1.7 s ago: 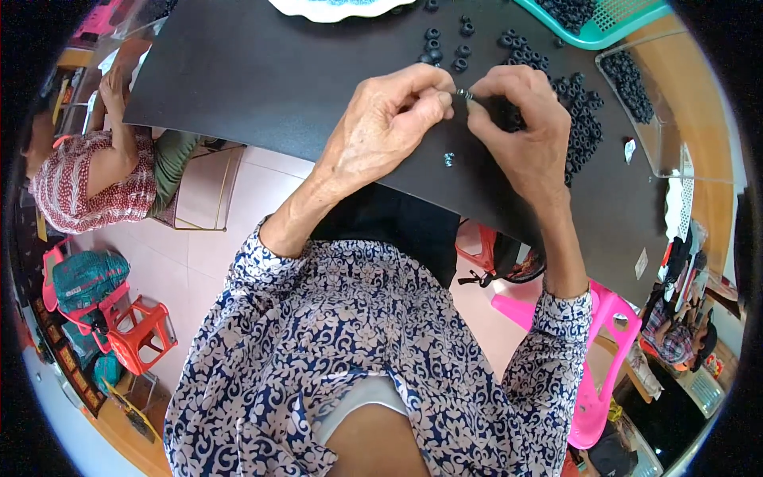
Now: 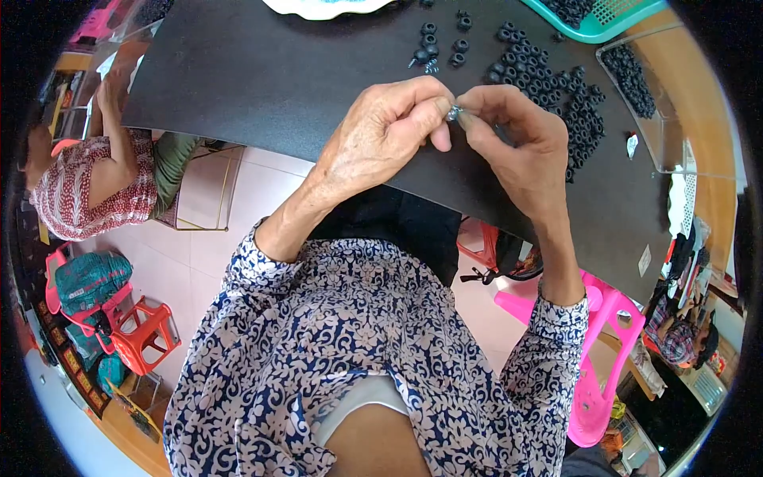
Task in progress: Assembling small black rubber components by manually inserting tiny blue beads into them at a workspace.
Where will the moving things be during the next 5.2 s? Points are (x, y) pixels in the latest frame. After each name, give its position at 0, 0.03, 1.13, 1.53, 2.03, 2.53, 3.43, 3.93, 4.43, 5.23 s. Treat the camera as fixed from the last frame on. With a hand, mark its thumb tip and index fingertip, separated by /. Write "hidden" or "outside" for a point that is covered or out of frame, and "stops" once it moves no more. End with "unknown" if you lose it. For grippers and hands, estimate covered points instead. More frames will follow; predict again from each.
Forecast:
tangled cluster of tiny blue springs: (453, 113) (453, 113) (457, 88) (451, 83) (450, 82) (469, 85) (469, 96) stops
tiny blue spring: hidden hidden hidden hidden hidden hidden (508, 143) (503, 142) (491, 133) (444, 120)
left hand: (443, 107)/(450, 119) (444, 105)/(451, 119) (449, 93)/(459, 99) (445, 85)/(457, 98) (445, 89)/(454, 80) (423, 90)/(432, 78) (420, 111)/(430, 108) (420, 105)/(430, 105) (434, 103)/(444, 103) (430, 106)/(439, 103)
right hand: (467, 121)/(463, 104) (468, 122)/(464, 105) (464, 100)/(463, 90) (462, 93)/(460, 83) (461, 91)/(461, 84) (481, 98)/(478, 88) (566, 95)/(549, 78) (519, 148)/(515, 132) (505, 129)/(503, 115) (484, 6)/outside

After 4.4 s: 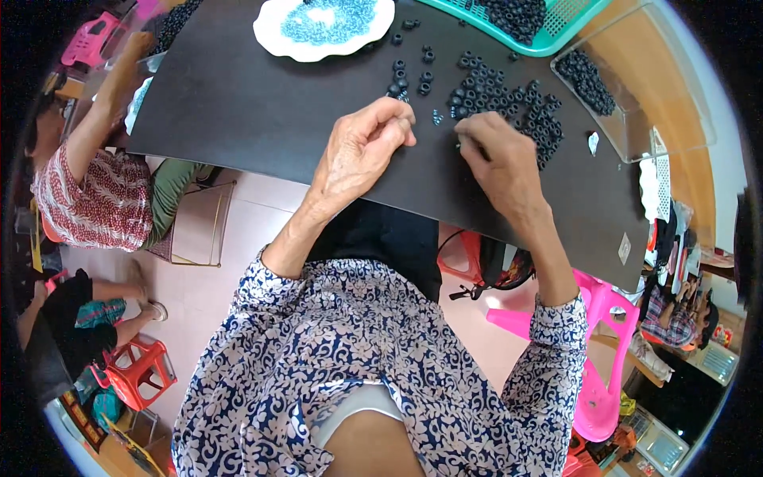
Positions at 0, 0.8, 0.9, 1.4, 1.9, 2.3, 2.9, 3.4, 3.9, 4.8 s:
tiny blue spring: (458, 145) (415, 139) stops
round black rubber shell: (428, 56) (428, 56) (428, 56) (428, 60) (405, 97) (395, 120) (352, 98) (357, 97) (361, 100) (371, 107)
left hand: (407, 124)/(415, 124) (404, 127)/(411, 125) (402, 127)/(409, 125) (400, 121)/(408, 120) (387, 89)/(412, 97) (381, 115)/(393, 116) (342, 95)/(358, 93) (347, 94)/(363, 97) (350, 98)/(366, 100) (365, 107)/(374, 109)
right hand: (470, 141)/(467, 129) (445, 37)/(431, 26) (444, 47)/(432, 34) (437, 73)/(427, 49) (405, 114)/(408, 87) (421, 122)/(412, 96) (450, 87)/(443, 77) (434, 90)/(422, 82) (423, 101)/(413, 90) (420, 106)/(415, 92)

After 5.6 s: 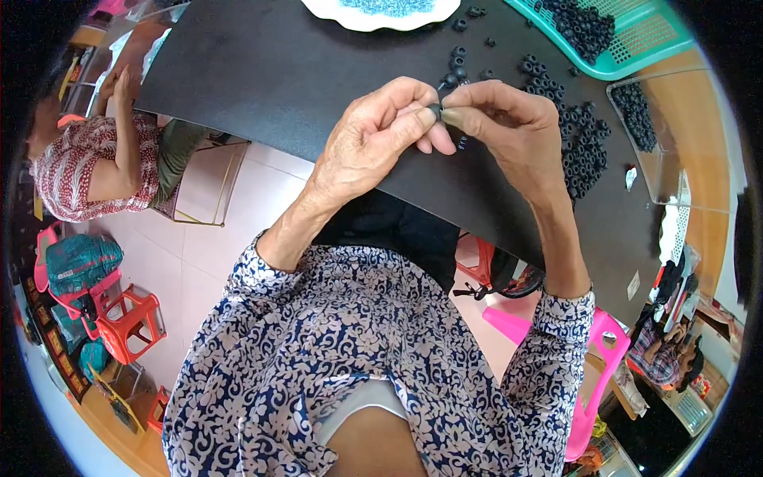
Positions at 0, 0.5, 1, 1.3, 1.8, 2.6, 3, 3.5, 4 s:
round black rubber shell: (434, 111) (434, 116) (433, 120) (430, 114) (437, 116) (443, 123) (450, 131) (455, 145) (460, 154)
small black cap: (490, 43) (490, 43) (492, 39) (473, 83) (468, 119) (457, 127) (460, 137) (463, 154) (469, 162)
left hand: (429, 110)/(439, 113) (429, 115)/(438, 118) (425, 118)/(434, 122) (424, 114)/(433, 117) (434, 115)/(438, 119) (438, 126)/(439, 120) (444, 134)/(447, 127) (447, 145)/(458, 140) (452, 157)/(466, 147)
right hand: (454, 115)/(449, 100) (469, 109)/(463, 97) (494, 43)/(486, 26) (488, 92)/(479, 72) (470, 130)/(473, 110) (462, 142)/(465, 121) (463, 152)/(467, 131) (464, 163)/(468, 139) (465, 169)/(471, 149)

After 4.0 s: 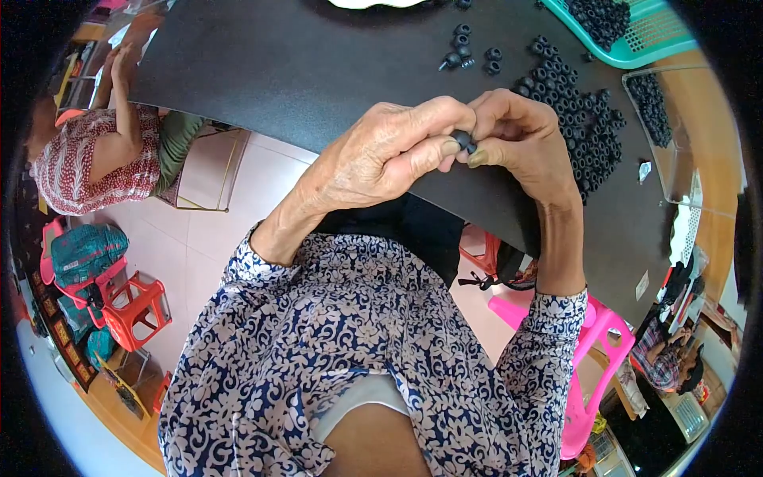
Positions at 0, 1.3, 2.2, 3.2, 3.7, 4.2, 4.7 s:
round black rubber shell: (461, 140) (456, 115) (448, 114) (454, 134) (452, 110) (443, 107) (480, 98)
small black cap: (471, 148) (466, 120) (461, 120) hidden hidden hidden hidden
left hand: (452, 143)/(468, 132) (451, 115)/(462, 114) (442, 117)/(449, 114) (448, 138)/(461, 131) (443, 104)/(456, 114) (435, 102)/(450, 114) (410, 106)/(423, 110)
right hand: (468, 155)/(474, 134) (473, 122)/(465, 103) (468, 131)/(464, 113) (467, 135)/(467, 121) (480, 115)/(474, 95) (458, 116)/(449, 99) (491, 103)/(493, 93)

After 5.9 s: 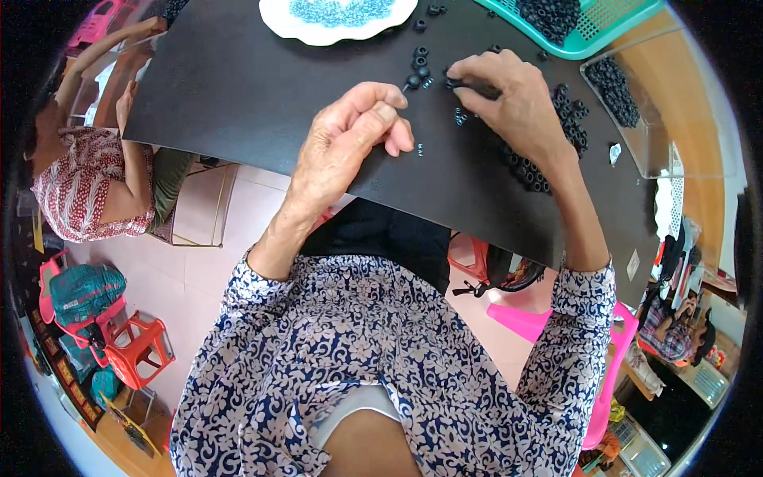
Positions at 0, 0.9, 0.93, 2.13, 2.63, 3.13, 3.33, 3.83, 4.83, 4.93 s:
round black rubber shell: (453, 82) (431, 97) (432, 97) (408, 96) (414, 100) (416, 99) (413, 98) (421, 107) stops
tiny blue spring: hidden hidden hidden hidden (440, 83) (447, 82) (442, 93) (432, 111) hidden hidden
left hand: (389, 106)/(406, 106) (415, 99)/(430, 98) (416, 99)/(430, 97) (416, 110)/(423, 104) (407, 104)/(418, 107) (410, 103)/(420, 105) (407, 100)/(420, 103) (417, 112)/(424, 107) (409, 104)/(420, 108) (406, 108)/(417, 113)
right hand: (471, 87)/(465, 70) (442, 113)/(437, 94) (443, 113)/(438, 94) (409, 0)/outside (467, 91)/(462, 78) (457, 84)/(453, 73) (455, 103)/(456, 92) (438, 123)/(439, 112) (505, 61)/(502, 56) (516, 54)/(512, 48)

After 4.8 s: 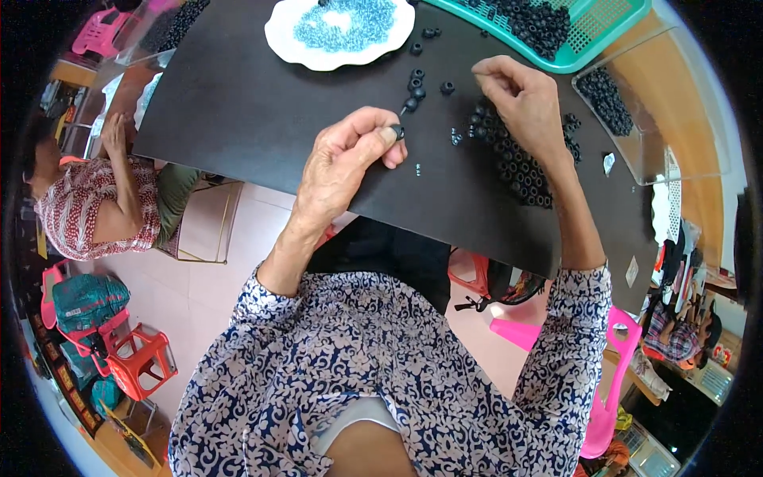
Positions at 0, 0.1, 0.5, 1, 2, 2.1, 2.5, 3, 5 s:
round black rubber shell: (396, 131) (393, 134) (390, 133) (392, 140) (407, 131) (404, 131) (396, 123) (386, 105) (396, 118)
small black cap: hidden hidden hidden (482, 33) hidden hidden hidden (419, 94) (406, 122)
left hand: (387, 130)/(399, 133) (385, 134)/(397, 138) (385, 132)/(396, 137) (386, 138)/(396, 144) (400, 141)/(405, 129) (400, 140)/(407, 129) (376, 124)/(400, 114) (374, 107)/(389, 99) (388, 119)/(404, 111)
right hand: (488, 76)/(485, 71) (500, 68)/(496, 62) (499, 70)/(492, 62) (498, 37)/(490, 28) (424, 121)/(419, 105) (423, 127)/(417, 111) (414, 134)/(405, 114) (427, 102)/(422, 82) (414, 130)/(413, 113)

